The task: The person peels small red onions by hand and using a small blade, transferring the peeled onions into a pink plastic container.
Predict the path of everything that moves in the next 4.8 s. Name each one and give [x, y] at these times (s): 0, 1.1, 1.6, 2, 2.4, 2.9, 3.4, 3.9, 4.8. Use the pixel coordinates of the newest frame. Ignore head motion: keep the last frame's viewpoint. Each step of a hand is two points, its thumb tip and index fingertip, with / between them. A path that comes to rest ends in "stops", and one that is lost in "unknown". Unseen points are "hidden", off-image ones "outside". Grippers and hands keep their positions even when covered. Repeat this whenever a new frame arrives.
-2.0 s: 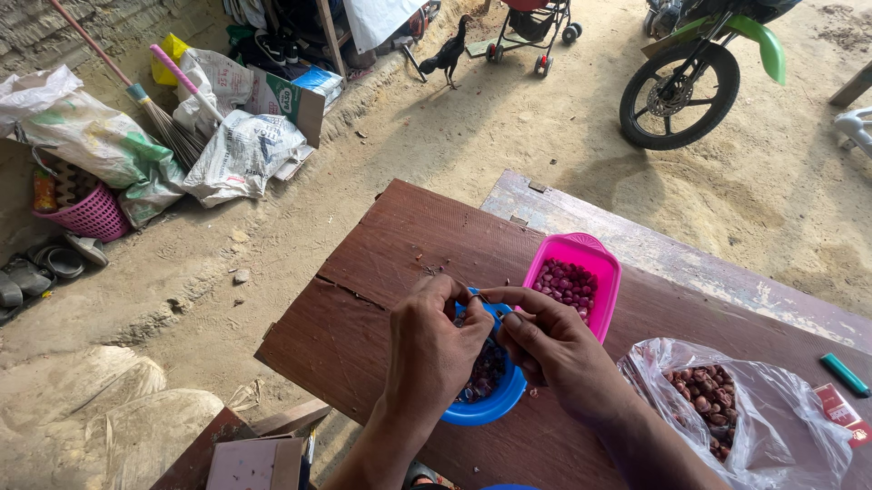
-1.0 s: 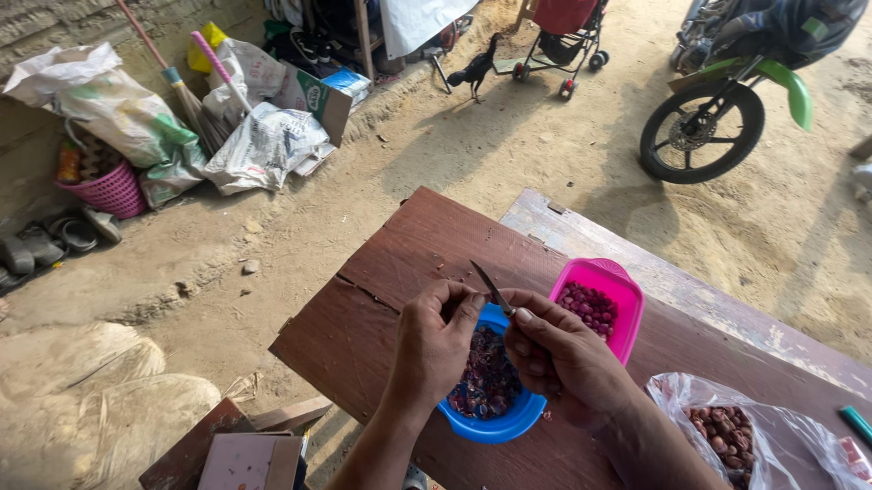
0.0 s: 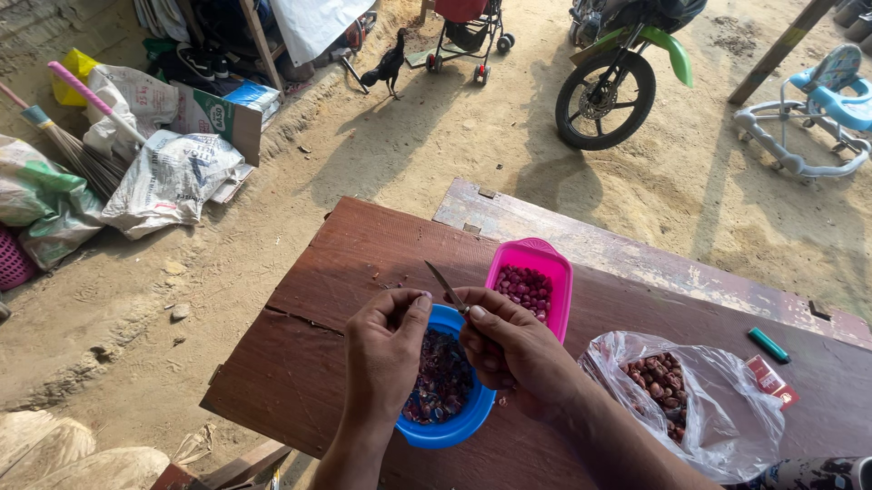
small knife: [455, 297] [517, 280] [576, 297] [551, 296] [518, 289] [491, 310] [498, 304] [497, 301] [458, 333]
small red onion: hidden [495, 316] [529, 294] [517, 291] [489, 294] [485, 311] [484, 306] [484, 302] [438, 294]
left hand: [425, 297]/[431, 303] [496, 317]/[501, 323] [524, 297]/[533, 282] [517, 296]/[526, 281] [487, 295]/[494, 280] [484, 305]/[488, 303] [484, 307]/[484, 301] [479, 305]/[487, 294] [437, 299]/[439, 284]
right hand: [474, 309]/[451, 299] [532, 293]/[520, 290] [588, 307]/[575, 302] [561, 308]/[549, 304] [536, 306]/[525, 291] [506, 326]/[491, 292] [514, 317]/[490, 298] [516, 314]/[492, 299] [472, 338]/[457, 329]

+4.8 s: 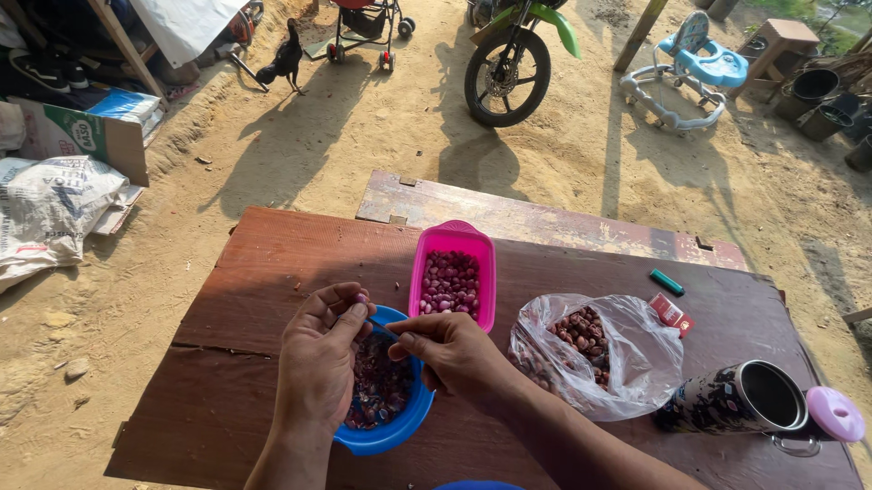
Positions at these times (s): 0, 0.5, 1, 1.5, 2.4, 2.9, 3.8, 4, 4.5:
small knife: [390, 333] [389, 312] [402, 303] [397, 305] [407, 308] [409, 312] [409, 321] [405, 316] [400, 319]
small red onion: [361, 298] [368, 312] [379, 306] stops
left hand: [360, 303]/[360, 288] [357, 309]/[360, 301] [371, 314]/[370, 297] [376, 315]/[372, 297] [381, 317]/[376, 300] [382, 316]/[377, 299] [376, 307]/[379, 291] [379, 307]/[381, 293] [385, 313]/[387, 303]
right hand: [404, 337]/[389, 329] [403, 313]/[389, 299] [421, 311]/[396, 296] [420, 314]/[394, 297] [426, 312]/[395, 294] [428, 317]/[401, 296] [424, 323]/[402, 297] [419, 327]/[398, 290] [414, 330]/[391, 298]

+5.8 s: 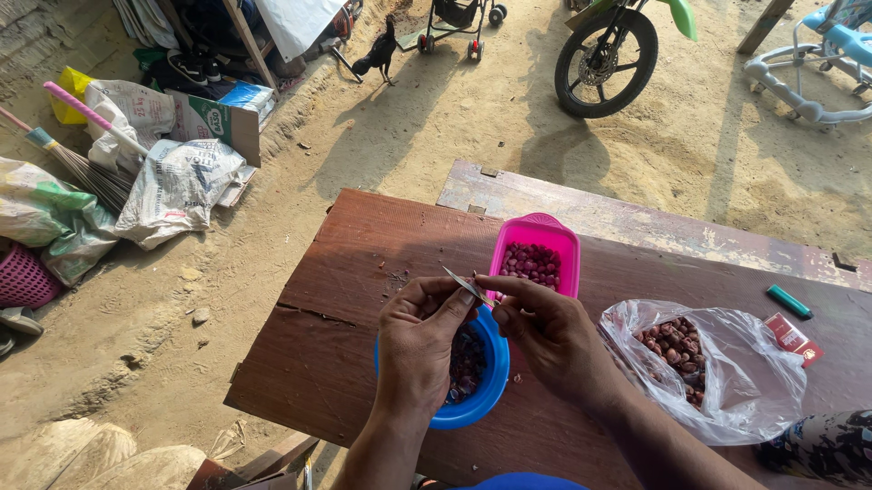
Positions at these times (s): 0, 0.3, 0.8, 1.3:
right hand: [496, 313]/[478, 281] [497, 310]/[477, 282] [493, 310]/[480, 283] [501, 295]/[484, 286]

